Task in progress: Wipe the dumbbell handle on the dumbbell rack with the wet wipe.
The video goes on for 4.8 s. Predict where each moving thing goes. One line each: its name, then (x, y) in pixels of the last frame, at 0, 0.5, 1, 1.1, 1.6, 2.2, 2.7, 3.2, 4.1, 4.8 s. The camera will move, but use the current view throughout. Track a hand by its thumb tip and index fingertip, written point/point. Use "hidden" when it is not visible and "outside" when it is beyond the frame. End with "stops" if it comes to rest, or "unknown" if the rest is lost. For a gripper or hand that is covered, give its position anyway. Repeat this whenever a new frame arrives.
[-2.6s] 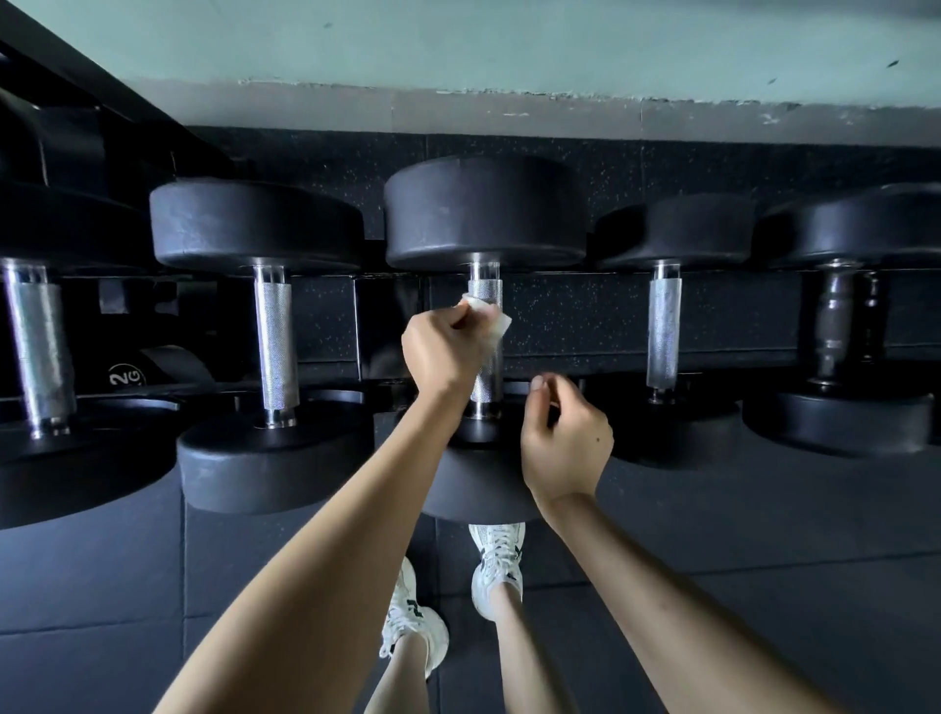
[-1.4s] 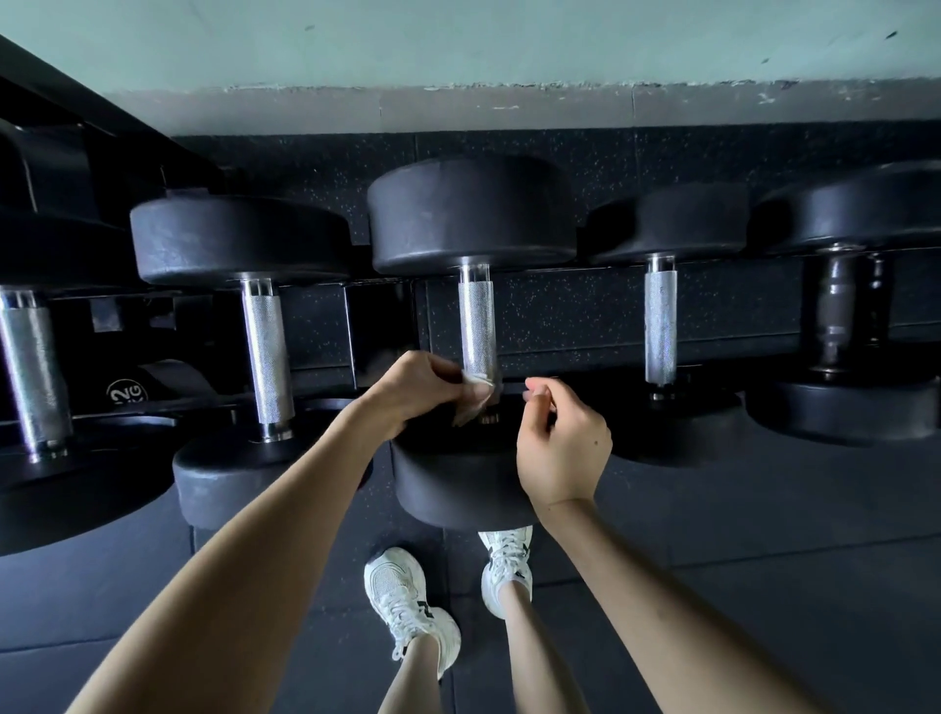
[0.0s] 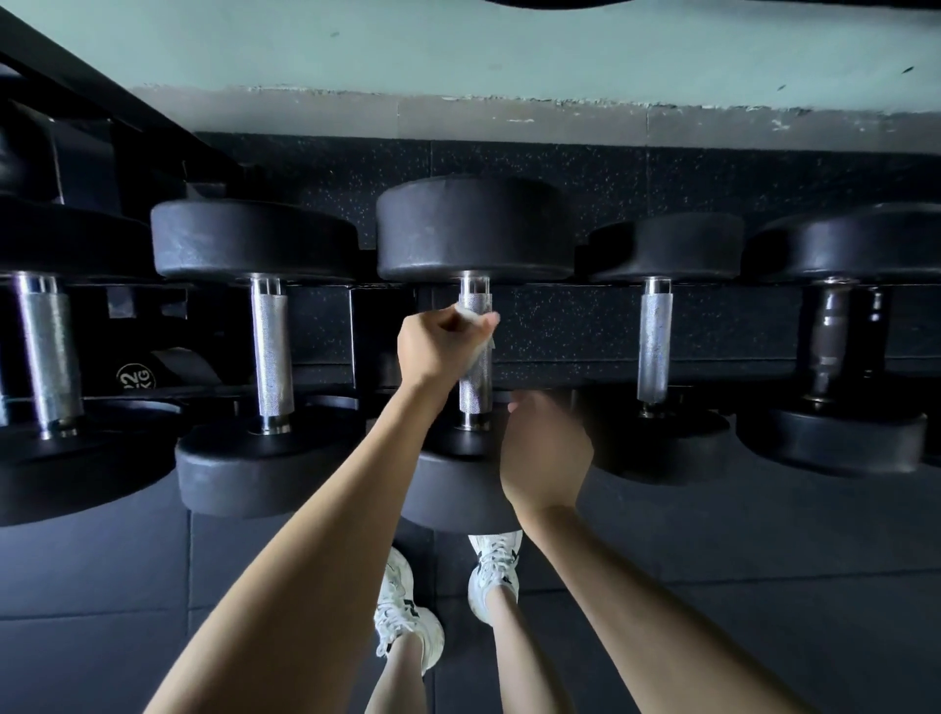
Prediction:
white wet wipe: (473, 319) (445, 391) (326, 423) (298, 429) (252, 350) (283, 339) (279, 291) (284, 325) (294, 384) (287, 368)
left hand: (495, 312)/(481, 342) (444, 385)/(427, 414) (328, 410)/(325, 402) (297, 406)/(290, 411) (190, 401)/(199, 390) (202, 399)/(222, 370) (208, 404)/(221, 373) (210, 408)/(222, 374) (199, 409)/(209, 370) (202, 411)/(211, 369)
right hand: (530, 401)/(510, 405) (525, 393)/(510, 392) (331, 409)/(332, 379) (301, 408)/(305, 396) (249, 360)/(252, 396) (276, 335)/(279, 359) (271, 283)/(285, 294) (260, 316)/(278, 334) (281, 363)/(291, 373) (259, 367)/(273, 371)

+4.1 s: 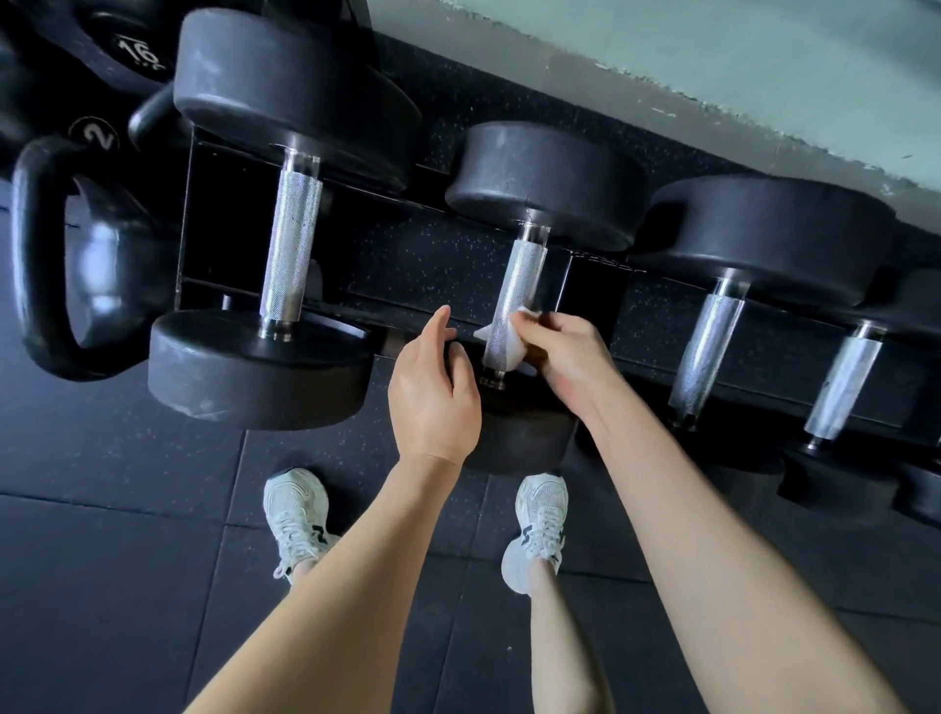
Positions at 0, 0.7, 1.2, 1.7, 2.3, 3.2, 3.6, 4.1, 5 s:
white wet wipe: (507, 340) (518, 324) (531, 258) (528, 310) (501, 329) (509, 329) (523, 266) (528, 287) (511, 302)
left hand: (451, 349)/(443, 306) (445, 350)/(447, 306) (447, 352)/(451, 308) (441, 350)/(448, 308) (465, 341)/(486, 326) (516, 306)/(496, 301) (526, 233)/(515, 238) (534, 277)/(514, 312) (525, 289)/(505, 303)
right hand: (507, 317)/(498, 327) (487, 315)/(501, 323) (508, 233)/(518, 242) (498, 292)/(504, 314) (534, 271)/(480, 316) (569, 351)/(551, 386) (569, 367)/(543, 355) (563, 369)/(539, 358) (562, 371)/(539, 373)

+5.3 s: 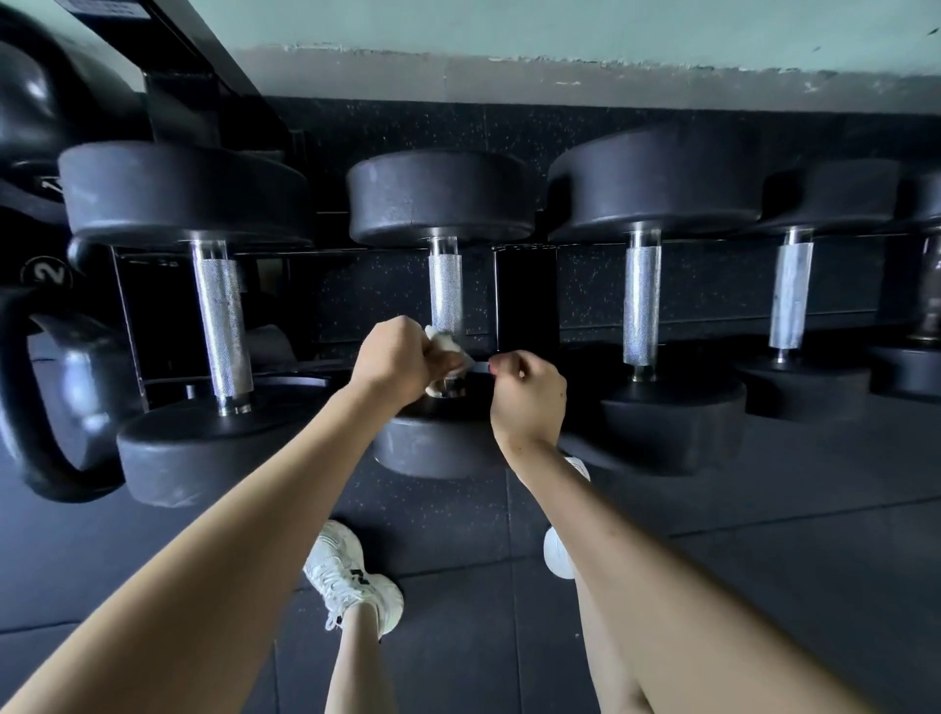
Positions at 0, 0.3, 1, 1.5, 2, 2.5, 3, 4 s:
white wet wipe: (445, 350) (449, 334) (447, 314) (444, 368) (431, 362) (345, 376) (231, 317) (218, 273)
left hand: (463, 351)/(420, 371) (449, 311)/(451, 333) (457, 310)/(450, 334) (460, 364)/(430, 400) (443, 382)/(416, 398) (301, 393)/(291, 348) (115, 381)/(150, 386) (126, 395)/(128, 374)
right hand: (510, 362)/(491, 372) (512, 363)/(491, 373) (510, 359)/(489, 371) (516, 358)/(495, 366) (506, 337)/(489, 364) (358, 337)/(361, 356) (234, 327)/(236, 337) (220, 263)/(219, 284)

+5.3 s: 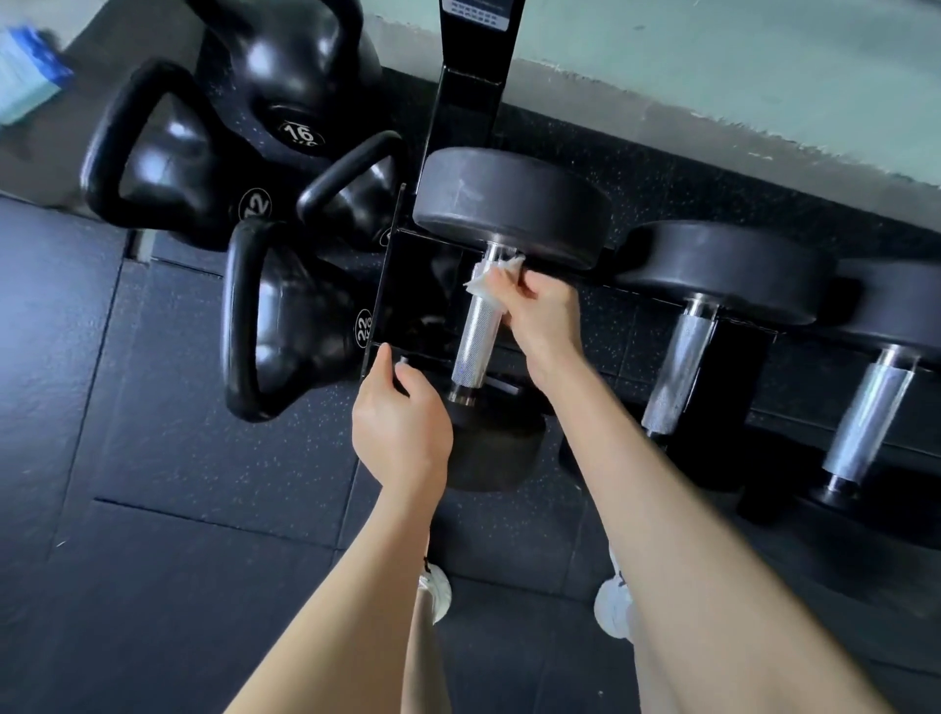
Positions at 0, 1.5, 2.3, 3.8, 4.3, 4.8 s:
white wet wipe: (493, 280) (488, 285) (507, 344) (477, 337) (495, 292) (460, 387)
left hand: (393, 367)/(381, 340) (386, 368)/(380, 342) (395, 354)/(395, 330) (490, 306)/(473, 338) (510, 264)/(499, 270) (469, 369)/(435, 384)
right hand: (485, 271)/(488, 300) (478, 293)/(488, 279) (483, 353)/(506, 368) (528, 377)/(503, 374) (529, 385)/(502, 371) (531, 385)/(504, 369)

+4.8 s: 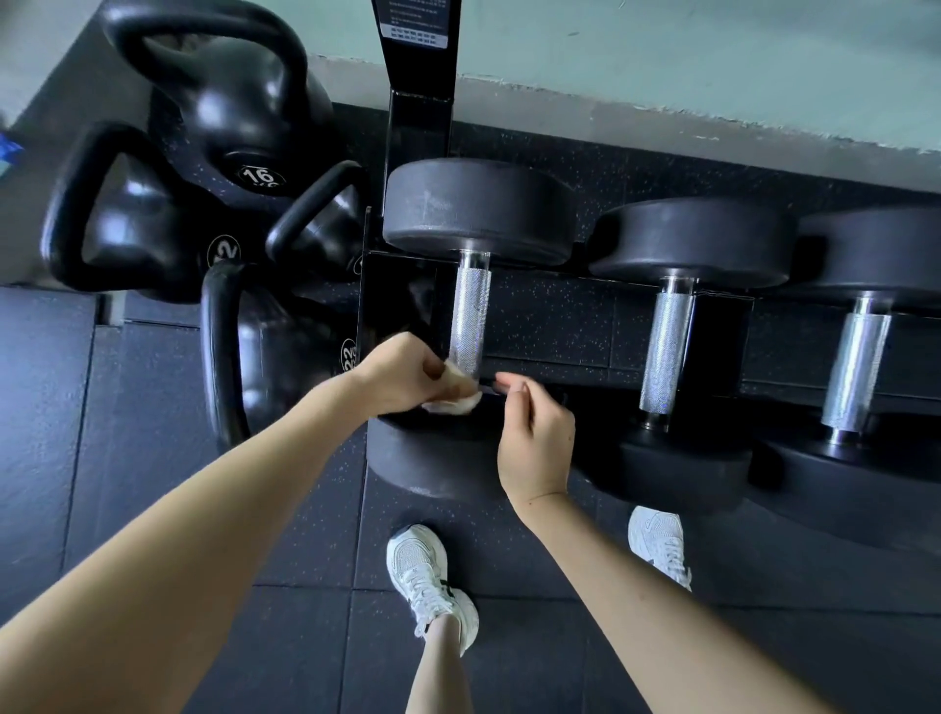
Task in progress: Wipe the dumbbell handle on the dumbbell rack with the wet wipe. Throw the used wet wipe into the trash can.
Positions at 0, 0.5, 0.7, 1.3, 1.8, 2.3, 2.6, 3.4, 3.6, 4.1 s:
white wet wipe: (454, 397) (460, 378) (461, 381) (479, 394) outside hidden hidden outside outside outside
left hand: (461, 378)/(430, 399) (473, 347)/(468, 367) (482, 357)/(464, 382) (490, 378)/(465, 397) outside unknown
right hand: (525, 383)/(496, 372) (524, 385)/(497, 373) (524, 385)/(499, 373) (567, 383)/(542, 385) outside unknown

